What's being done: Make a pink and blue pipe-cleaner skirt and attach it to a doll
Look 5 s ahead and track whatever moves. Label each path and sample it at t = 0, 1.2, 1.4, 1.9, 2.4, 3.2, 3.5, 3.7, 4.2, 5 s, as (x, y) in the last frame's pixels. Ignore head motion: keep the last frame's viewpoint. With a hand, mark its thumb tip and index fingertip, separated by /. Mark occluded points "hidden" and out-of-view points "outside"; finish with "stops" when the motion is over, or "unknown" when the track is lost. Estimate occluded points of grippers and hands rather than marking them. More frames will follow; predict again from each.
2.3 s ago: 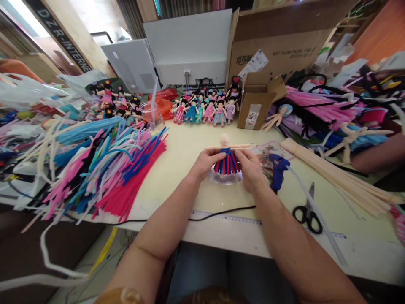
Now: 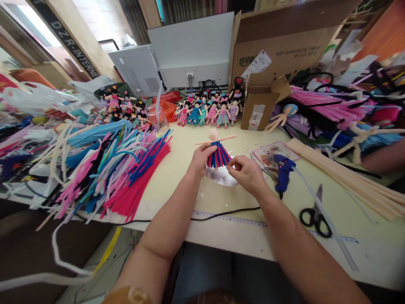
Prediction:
doll with pink and blue skirt: (218, 152) (219, 153) (223, 155) (233, 162) (233, 162) (232, 162) (232, 163) (230, 159) (223, 155) (221, 153)
left hand: (218, 146)/(215, 146) (219, 146)/(216, 148) (224, 150)/(223, 149) (234, 158)/(235, 154) (232, 155)/(233, 155) (235, 159)/(235, 154) (234, 160)/(235, 155) (231, 155)/(230, 152) (223, 150)/(221, 149) (222, 147)/(220, 146)
right hand: (229, 167)/(229, 169) (233, 159)/(235, 163) (238, 153)/(235, 155) (234, 155)/(232, 154) (234, 154)/(233, 155) (232, 158)/(230, 156) (231, 158)/(230, 156) (238, 151)/(233, 153) (241, 151)/(238, 151) (227, 166)/(229, 157)

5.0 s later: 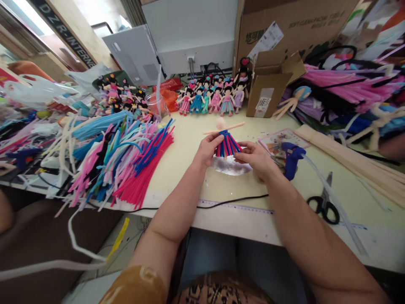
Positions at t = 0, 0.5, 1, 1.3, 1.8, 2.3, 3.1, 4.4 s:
doll with pink and blue skirt: (225, 142) (223, 142) (224, 143) (230, 149) (230, 137) (228, 132) (230, 132) (240, 144)
left hand: (226, 135)/(224, 134) (225, 137)/(223, 134) (226, 139)/(223, 135) (234, 146)/(231, 140) (236, 133)/(232, 130) (235, 126)/(231, 123) (235, 126)/(228, 124) (231, 135)/(231, 137)
right hand: (232, 154)/(233, 145) (232, 153)/(234, 141) (240, 147)/(238, 143) (238, 142)/(233, 143) (235, 148)/(231, 150) (237, 148)/(234, 149) (244, 139)/(241, 135) (244, 142)/(233, 135)

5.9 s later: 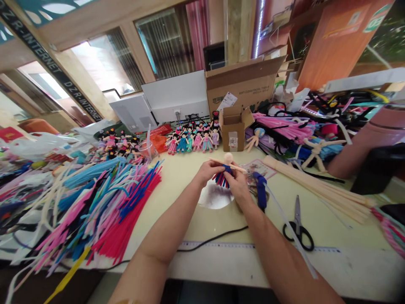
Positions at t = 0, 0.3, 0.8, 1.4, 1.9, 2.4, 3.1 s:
doll with pink and blue skirt: (225, 173) (225, 171) (231, 148) stops
left hand: (227, 169)/(226, 166) (229, 168)/(229, 165) (235, 147)/(233, 144) (219, 153)/(220, 153) (189, 210)/(188, 220) (180, 234)/(183, 236) (175, 241)/(178, 243)
right hand: (224, 171)/(225, 161) (227, 170)/(230, 161) (222, 177)/(223, 168) (217, 181)/(215, 176) (200, 199)/(205, 204) (217, 212)/(214, 206) (228, 213)/(223, 207)

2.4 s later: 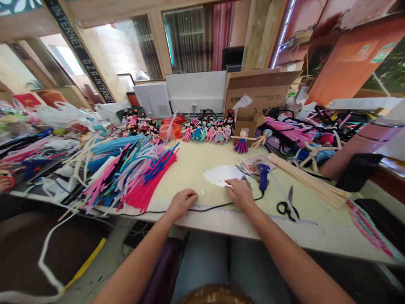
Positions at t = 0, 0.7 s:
right hand: (227, 186)/(224, 183) (235, 187)/(231, 184)

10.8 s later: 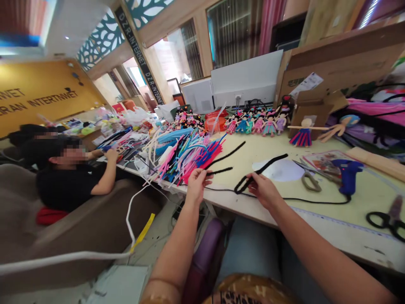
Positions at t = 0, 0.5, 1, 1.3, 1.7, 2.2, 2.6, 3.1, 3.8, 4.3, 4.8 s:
black pipe cleaner: (258, 172) (268, 179) (270, 182) (268, 181) (269, 181) (269, 181) (268, 182) (269, 181) stops
black pipe cleaner: (221, 159) (191, 156) hidden hidden hidden (190, 155) stops
left hand: (206, 171)/(204, 173) (183, 163)/(181, 167) (199, 160)/(195, 150) (202, 152)/(196, 146) (203, 152)/(199, 147) (175, 149)/(175, 148) (173, 151)/(173, 151) (169, 152)/(171, 154) (206, 166)/(206, 167) (216, 163)/(217, 163) (223, 168)/(224, 169)
right hand: (249, 174)/(248, 177) (258, 184)/(256, 188) (260, 186)/(256, 189) stops

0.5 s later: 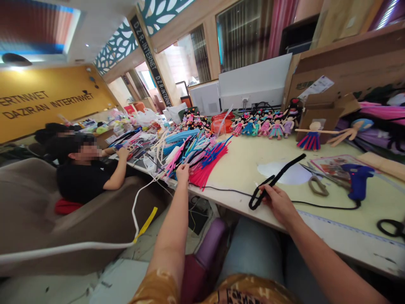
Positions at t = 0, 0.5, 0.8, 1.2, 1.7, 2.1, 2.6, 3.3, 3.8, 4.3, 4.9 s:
black pipe cleaner: (273, 180) (275, 183) (273, 183) (274, 182) (275, 182) (273, 184) (275, 182) (274, 181) (275, 179) (274, 180) (270, 198)
left hand: (190, 162)/(188, 166) (205, 160)/(201, 150) (208, 152)/(202, 146) (209, 152)/(206, 147) (183, 148)/(183, 147) (180, 150)/(180, 150) (177, 151)/(178, 152) (211, 166)/(212, 167) (222, 163)/(223, 163) (229, 168)/(229, 170) (276, 180)/(275, 181)
right hand: (263, 184)/(260, 188) (264, 187)/(261, 190) (263, 188)/(261, 191) (263, 188)/(260, 192) (262, 189)/(258, 193) (262, 189)/(259, 193) (262, 189)/(258, 193) (261, 188)/(258, 192) (261, 187)/(258, 193) (263, 186)/(259, 191) (268, 210)/(262, 215)

